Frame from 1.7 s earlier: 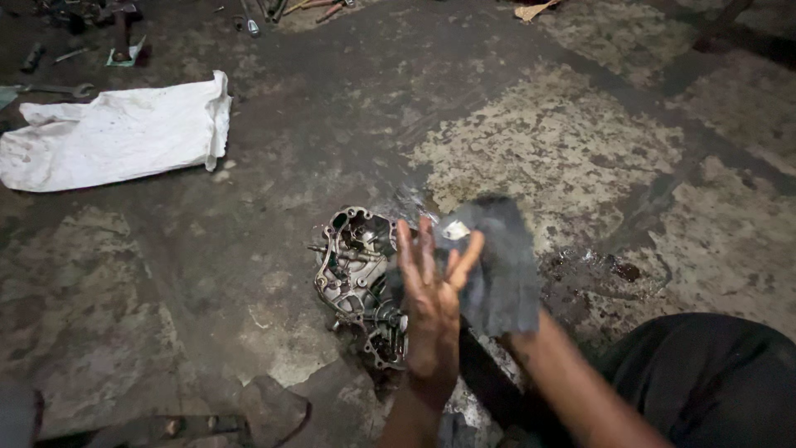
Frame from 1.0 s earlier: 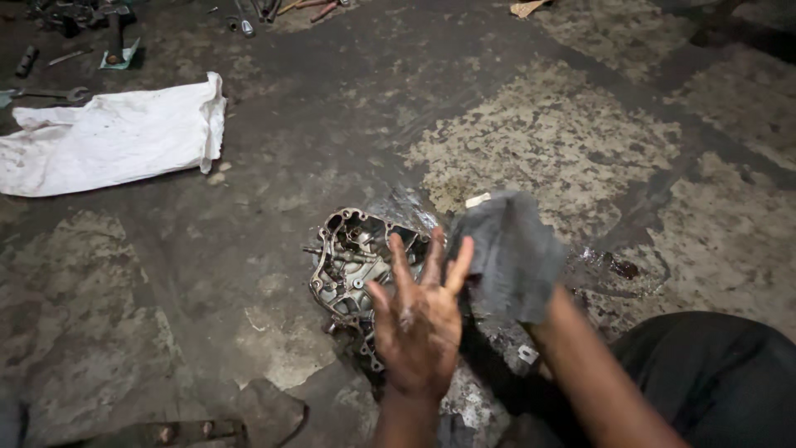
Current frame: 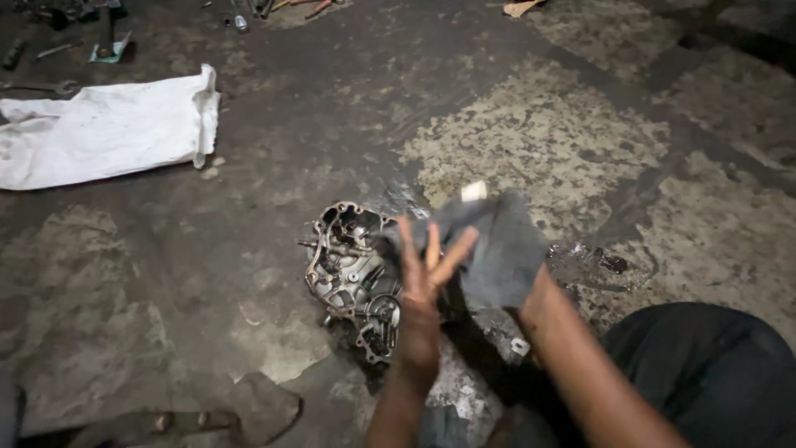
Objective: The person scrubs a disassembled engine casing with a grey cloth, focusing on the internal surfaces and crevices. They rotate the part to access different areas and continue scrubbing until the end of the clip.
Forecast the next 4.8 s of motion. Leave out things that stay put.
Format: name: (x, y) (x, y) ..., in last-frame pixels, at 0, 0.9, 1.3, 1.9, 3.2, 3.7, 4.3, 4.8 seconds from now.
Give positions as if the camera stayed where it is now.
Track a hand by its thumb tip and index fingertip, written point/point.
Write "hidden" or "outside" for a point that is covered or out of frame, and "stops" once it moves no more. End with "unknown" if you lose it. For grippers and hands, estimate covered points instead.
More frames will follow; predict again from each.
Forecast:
grey cloth with white tag: (491, 249) (497, 256) (487, 259) (479, 263) (454, 282) (294, 256) (472, 253) (480, 276)
left hand: (417, 295)/(406, 218) (368, 276)/(427, 227) (483, 300)/(487, 267) (360, 283)/(414, 233) (416, 281)/(402, 249) (283, 265)/(291, 240) (469, 309)/(465, 280) (505, 337)/(509, 307)
right hand: (470, 219)/(462, 221) (460, 236)/(463, 228) (483, 245)/(465, 227) (447, 243)/(451, 220) (440, 314)/(427, 249) (522, 235)/(427, 227) (592, 199)/(501, 161) (577, 203)/(501, 171)

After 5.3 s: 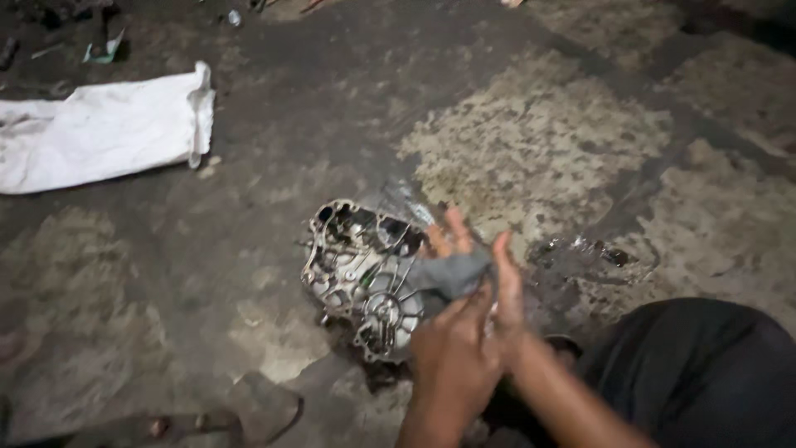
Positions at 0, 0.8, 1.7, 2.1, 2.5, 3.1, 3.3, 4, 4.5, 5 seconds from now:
grey cloth with white tag: (450, 274) (388, 294) (407, 355) (452, 271) (448, 251) (482, 315) (433, 269) (387, 287) (384, 284) (379, 281)
metal engine casing: (371, 277) (371, 277) (371, 277) (371, 277) (371, 277) (373, 269) (311, 232) (296, 238) (289, 247) (284, 245)
left hand: (496, 315)/(489, 278) (356, 288)/(370, 268) (373, 319)/(375, 269) (453, 324)/(446, 296) (301, 305)/(284, 300) (344, 275)/(319, 263) (328, 267)/(286, 240) (347, 259)/(300, 217) (340, 264)/(294, 224) (335, 265)/(285, 220)
right hand: (518, 224)/(454, 207) (427, 272)/(419, 268) (413, 316)/(412, 322) (441, 265)/(436, 259) (479, 269)/(460, 252) (467, 285)/(458, 267) (452, 287)/(435, 272) (395, 310)/(380, 298) (402, 311)/(387, 301) (397, 314)/(385, 303)

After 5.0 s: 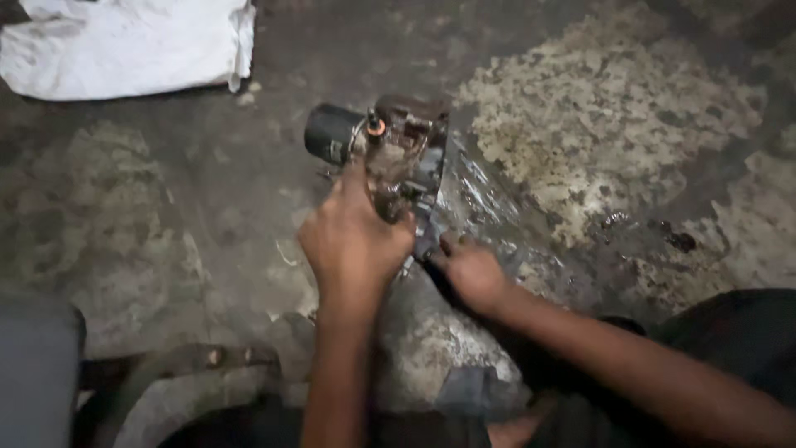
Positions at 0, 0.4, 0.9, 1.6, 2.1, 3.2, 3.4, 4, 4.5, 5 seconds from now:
grey cloth with white tag: (427, 239) (434, 246) (428, 274) (472, 300) (430, 269) (426, 294) (457, 306) (446, 328) (382, 311) (450, 358)
metal engine casing: (392, 177) (394, 182) (413, 185) (383, 189) (362, 200) (378, 193) (372, 193) (386, 197) (357, 197) (361, 199)
left hand: (404, 213)/(355, 157) (407, 209)/(360, 152) (417, 219)/(373, 152) (392, 215)/(350, 156) (379, 212)/(335, 164) (390, 212)/(351, 162) (387, 211)/(342, 156) (391, 209)/(351, 157) (373, 204)/(325, 163) (382, 210)/(336, 164)
right hand: (442, 275)/(430, 262) (436, 268)/(425, 256) (425, 275)/(415, 259) (430, 272)/(411, 259) (442, 273)/(425, 260) (431, 291)/(411, 275) (441, 296)/(422, 282) (418, 293)/(401, 270) (400, 324)/(390, 305) (402, 325)/(383, 311)

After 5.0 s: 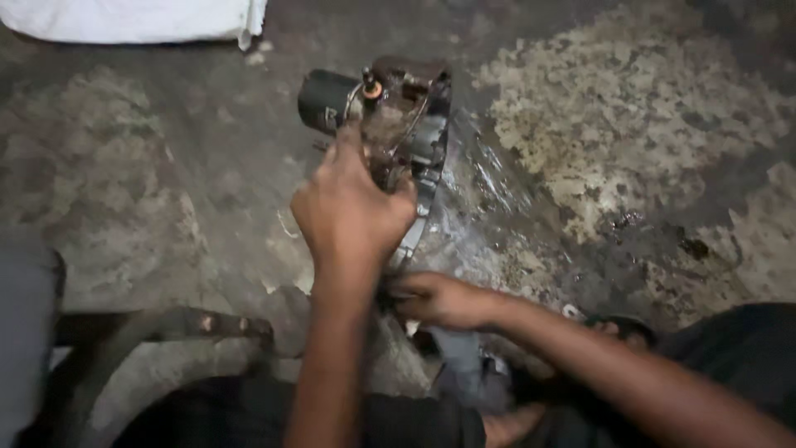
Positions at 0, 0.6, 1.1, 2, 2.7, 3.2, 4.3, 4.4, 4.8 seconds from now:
grey cloth with white tag: (450, 342) (417, 264) (422, 271) (413, 270) (425, 253) (436, 239) (420, 252) (427, 239) (416, 257)
metal engine casing: (388, 156) (387, 153) (388, 156) (396, 146) (403, 149) (405, 151) (404, 149) (402, 152) (398, 148)
left hand: (398, 179)/(353, 124) (400, 177)/(355, 130) (396, 176)/(354, 128) (405, 180)/(365, 123) (408, 183)/(371, 117) (407, 179)/(371, 120) (407, 183)/(372, 119) (406, 181)/(372, 118) (404, 184)/(367, 128)
right hand: (404, 304)/(385, 288) (426, 272)/(412, 249) (435, 268)/(413, 248) (425, 273)/(406, 248) (429, 248)/(421, 227) (433, 236)/(425, 215) (427, 252)/(416, 235) (435, 243)/(417, 224) (430, 258)/(416, 235)

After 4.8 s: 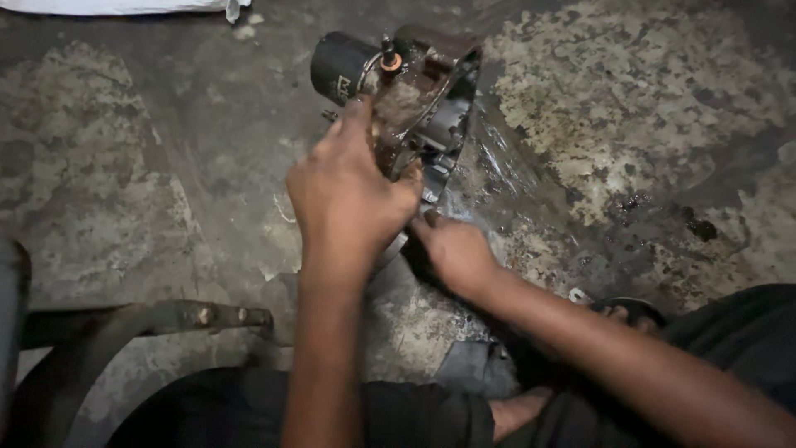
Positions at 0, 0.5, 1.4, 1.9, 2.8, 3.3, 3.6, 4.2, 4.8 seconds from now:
grey cloth with white tag: (419, 246) (444, 287) (435, 256) (426, 204) (414, 271) (432, 218) (398, 238) (435, 190) (394, 238)
metal engine casing: (404, 131) (406, 132) (411, 130) (426, 133) (411, 126) (415, 133) (400, 128) (397, 137) (405, 126)
left hand: (411, 170)/(371, 109) (414, 168)/(374, 98) (411, 169)/(370, 95) (427, 166)/(382, 107) (417, 152)/(368, 90) (421, 152)/(371, 102) (410, 147)/(359, 98) (406, 149)/(356, 104) (412, 146)/(363, 91)
right hand: (434, 248)/(419, 224) (421, 249)/(400, 227) (424, 220)/(414, 198) (420, 230)/(422, 206) (416, 238)/(406, 213) (427, 221)/(424, 190) (412, 242)/(401, 209) (436, 205)/(433, 170) (407, 245)/(401, 218)

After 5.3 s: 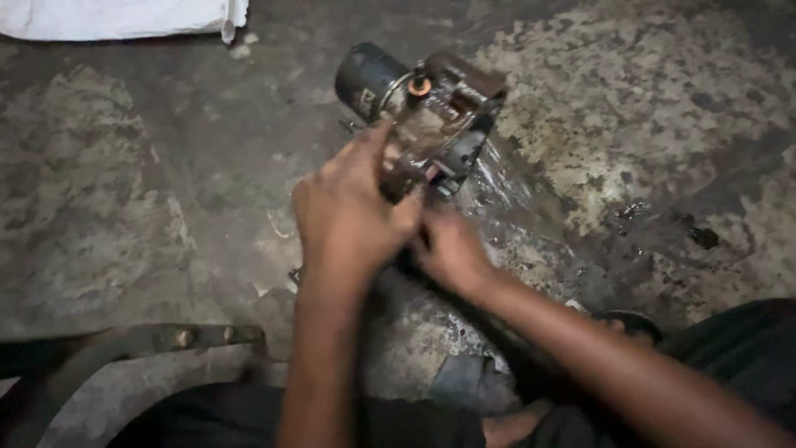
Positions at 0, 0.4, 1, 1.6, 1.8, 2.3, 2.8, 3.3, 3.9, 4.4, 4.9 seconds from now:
grey cloth with white tag: (417, 236) (407, 204) (448, 154) (403, 204) (408, 198) (433, 236) (466, 146) (519, 148) (523, 157) (420, 224) (433, 248)
metal engine casing: (420, 143) (402, 146) (397, 145) (397, 147) (398, 150) (333, 186) (327, 186) (330, 184) (328, 185) (340, 178) (338, 186)
left hand: (419, 187)/(385, 118) (401, 175)/(357, 122) (412, 173)/(355, 124) (400, 163)/(346, 123) (400, 161)/(346, 127) (252, 160)/(246, 151) (249, 157)/(247, 151) (257, 158)/(250, 151) (259, 158)/(251, 151) (305, 147)/(284, 137) (285, 154)/(267, 148)
right hand: (417, 233)/(410, 201) (412, 235)/(418, 190) (441, 200)/(458, 157) (402, 245)/(400, 215) (414, 225)/(419, 192) (439, 180)/(431, 177) (492, 123)/(495, 115) (556, 83)/(582, 89) (546, 99)/(555, 108) (410, 260)/(402, 247) (454, 210)/(456, 200)

